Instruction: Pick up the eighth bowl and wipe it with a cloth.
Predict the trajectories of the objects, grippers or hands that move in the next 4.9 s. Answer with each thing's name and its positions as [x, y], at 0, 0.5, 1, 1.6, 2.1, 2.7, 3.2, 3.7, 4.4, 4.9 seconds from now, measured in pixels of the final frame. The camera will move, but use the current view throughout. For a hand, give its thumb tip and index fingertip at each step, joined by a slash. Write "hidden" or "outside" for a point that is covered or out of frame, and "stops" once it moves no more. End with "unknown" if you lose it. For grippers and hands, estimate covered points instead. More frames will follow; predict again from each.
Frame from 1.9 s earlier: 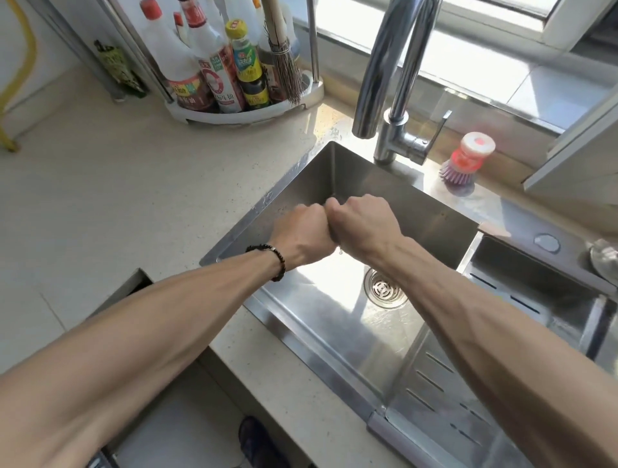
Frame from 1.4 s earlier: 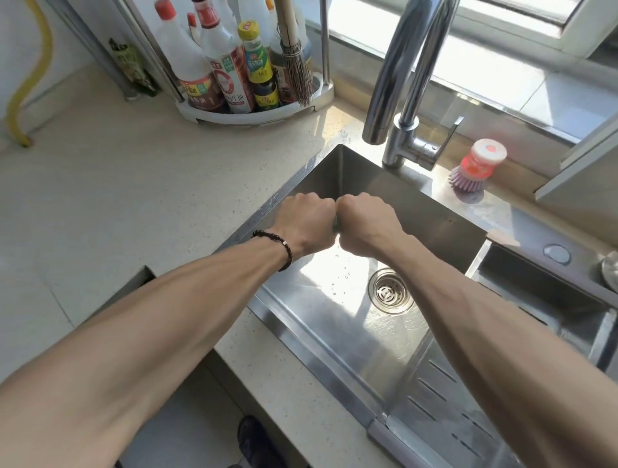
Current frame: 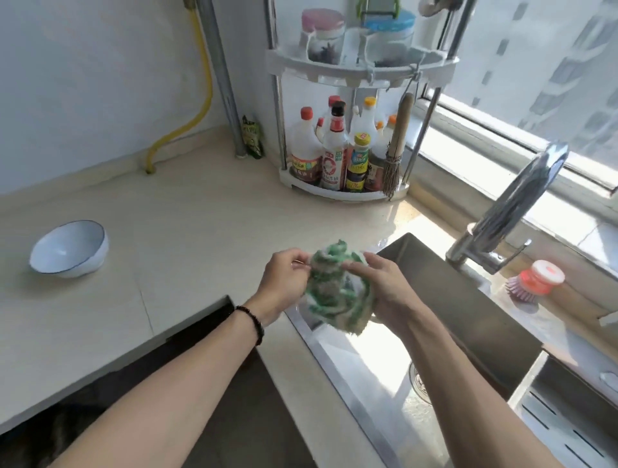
green and white striped cloth: [338, 288] [151, 267] [122, 247] [115, 260] [163, 279] [395, 323] [428, 339] [359, 315] [364, 314] [363, 308]
white bowl with blue rim and red flower: [70, 249] [70, 249] [76, 249] [86, 251] [151, 241] [324, 273] [359, 288] [374, 298] [374, 289] [356, 295]
left hand: [305, 267]/[317, 265] [116, 235]/[120, 229] [49, 263]/[23, 264] [55, 266]/[42, 260] [106, 233]/[113, 241] [324, 247]/[302, 244] [387, 273]/[359, 255] [384, 259]/[378, 271] [388, 250]/[382, 268] [371, 253]/[361, 273]
right hand: [338, 262]/[338, 264] [154, 273]/[159, 263] [126, 227]/[109, 223] [109, 235]/[109, 233] [164, 248]/[161, 246] [397, 307]/[397, 302] [439, 334]/[432, 322] [372, 360]/[347, 306] [376, 360]/[347, 303] [383, 340]/[357, 312]

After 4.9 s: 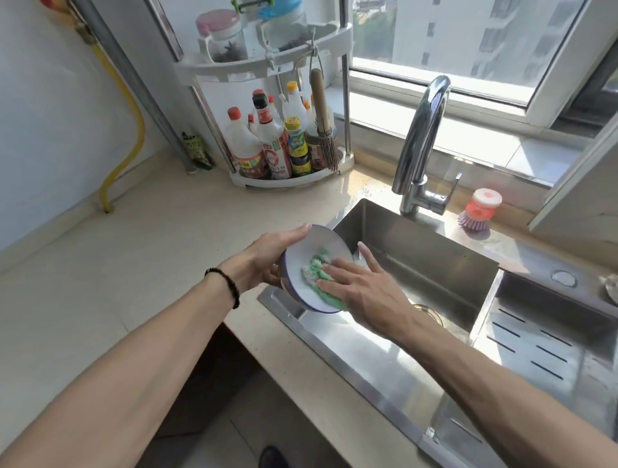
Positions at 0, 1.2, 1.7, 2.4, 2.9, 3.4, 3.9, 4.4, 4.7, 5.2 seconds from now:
green and white striped cloth: [322, 277] [322, 274] [305, 264] [314, 265] [296, 264] [311, 266] [301, 257] [306, 264] [302, 256] [290, 246]
white bowl with blue rim and red flower: [317, 268] [315, 263] [303, 243] [310, 243] [307, 239] [308, 250] [303, 234] [313, 229] [300, 238] [297, 270]
left hand: [309, 225]/[310, 247] [307, 245]/[306, 246] [283, 234]/[277, 254] [306, 236]/[299, 241] [283, 228]/[282, 243] [291, 234]/[297, 237] [280, 218]/[284, 239] [306, 240]/[293, 224] [279, 242]/[287, 227] [278, 253]/[294, 254]
right hand: [347, 300]/[317, 282] [342, 288]/[324, 278] [325, 288]/[292, 258] [319, 281]/[310, 272] [321, 295]/[282, 265] [337, 289]/[312, 275] [327, 286]/[289, 257] [316, 276]/[312, 279] [330, 278]/[292, 249] [323, 269]/[281, 245]

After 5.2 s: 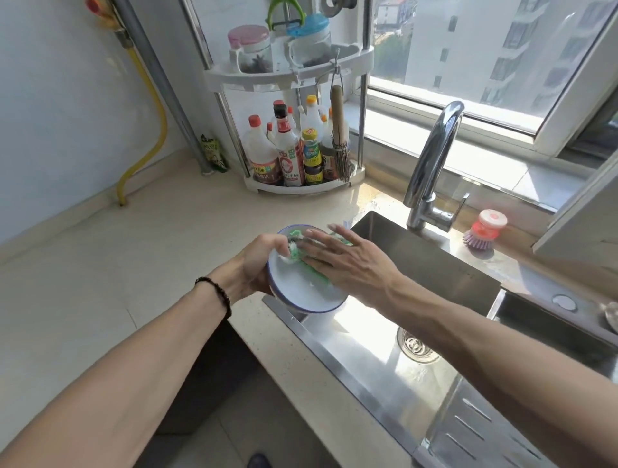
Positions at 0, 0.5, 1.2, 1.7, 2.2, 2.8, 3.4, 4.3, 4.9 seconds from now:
green and white striped cloth: [301, 249] [322, 277] [358, 254] [348, 226] [360, 295] [378, 298] [338, 290] [374, 284] [347, 267]
white bowl with blue rim and red flower: [307, 272] [320, 259] [335, 267] [335, 260] [330, 267] [336, 278] [331, 252] [333, 263] [333, 245]
left hand: [291, 255]/[305, 257] [306, 240]/[301, 240] [348, 281]/[346, 276] [355, 272]/[353, 270] [349, 279]/[345, 270] [347, 295]/[343, 267] [351, 267]/[336, 254] [348, 278]/[341, 258] [352, 261]/[339, 246]
right hand: [332, 275]/[293, 248] [348, 296]/[335, 297] [346, 269]/[354, 237] [346, 231]/[338, 218] [338, 220]/[325, 227] [353, 225]/[346, 247] [345, 218]/[333, 215] [356, 210]/[348, 230] [354, 203]/[337, 199]

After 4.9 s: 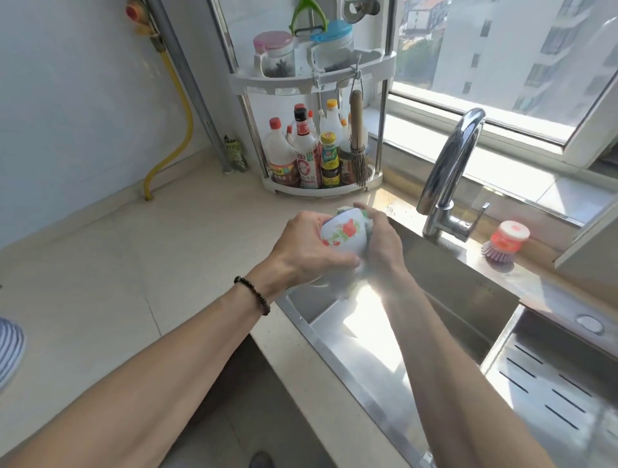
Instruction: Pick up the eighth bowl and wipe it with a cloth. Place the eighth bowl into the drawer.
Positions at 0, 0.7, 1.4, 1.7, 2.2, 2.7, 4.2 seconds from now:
green and white striped cloth: [355, 270] [386, 281] [357, 280] [362, 281] [352, 297] [343, 287] outside
white bowl with blue rim and red flower: [342, 247] [344, 263] [339, 249] [339, 250] [326, 249] [322, 252] outside
left hand: [360, 265]/[348, 249] [362, 274]/[357, 252] [360, 258]/[347, 243] [359, 263]/[349, 236] [348, 269]/[340, 259] [343, 271]/[330, 255] outside
right hand: [365, 207]/[349, 203] [361, 211]/[362, 233] [358, 217]/[338, 231] [364, 223]/[343, 235] [335, 225]/[327, 218] [342, 221]/[320, 227] outside

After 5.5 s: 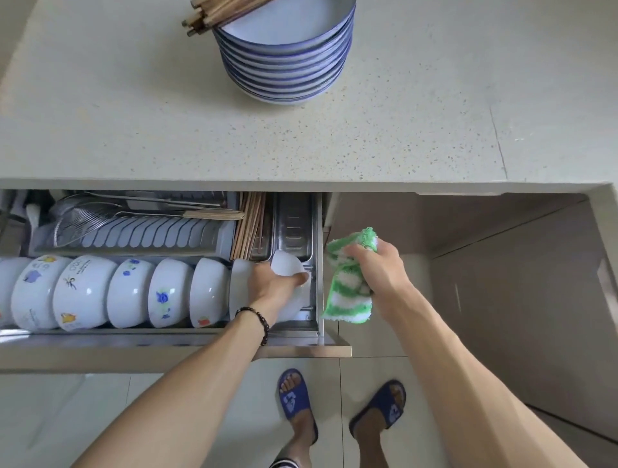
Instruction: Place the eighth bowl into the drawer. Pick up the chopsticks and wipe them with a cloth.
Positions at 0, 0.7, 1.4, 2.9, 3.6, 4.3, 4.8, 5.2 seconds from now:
green and white striped cloth: [350, 276] [348, 283] [372, 161] [364, 4] outside outside outside outside
white bowl with blue rim and red flower: [288, 282] [299, 290] [294, 295] hidden hidden hidden hidden hidden
bunch of wooden chopsticks: [224, 12] [224, 12] [224, 12] [299, 33] outside [297, 25] outside outside
left hand: [308, 274]/[289, 269] [311, 266]/[298, 274] [319, 173]/[287, 145] outside outside outside outside outside
right hand: [347, 253]/[341, 253] [343, 264]/[340, 265] [364, 113]/[355, 119] outside outside outside outside outside

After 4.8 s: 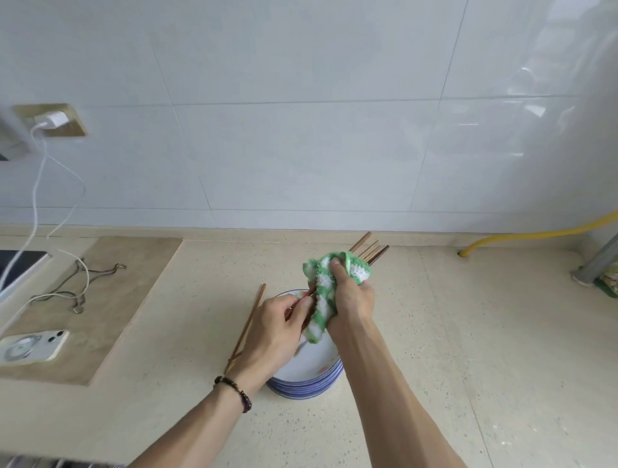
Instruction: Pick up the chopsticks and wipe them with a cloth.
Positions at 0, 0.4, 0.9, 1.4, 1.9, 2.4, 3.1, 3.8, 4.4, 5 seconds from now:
green and white striped cloth: [328, 288] [340, 272] [358, 244] [303, 256] [321, 239] [275, 249] [275, 295] [304, 293] [258, 289] [262, 268]
bunch of wooden chopsticks: [333, 282] [338, 277] [326, 269] [295, 270] [271, 268] [270, 254] [251, 289] [251, 291] [257, 260] [264, 259]
left hand: [310, 295]/[301, 326] [320, 280]/[302, 308] [312, 269]/[292, 300] [271, 271]/[249, 306] [249, 271]/[217, 308] [246, 259]/[224, 298] [226, 291]/[219, 240] [217, 289]/[201, 288] [248, 299]/[248, 333] [236, 273]/[230, 306]
right hand: [322, 264]/[325, 269] [342, 247]/[338, 256] [367, 219]/[358, 228] [308, 235]/[301, 240] [330, 208]/[325, 217] [277, 222]/[275, 228] [290, 291]/[278, 291] [308, 286]/[301, 278] [253, 257]/[250, 254] [252, 239]/[263, 240]

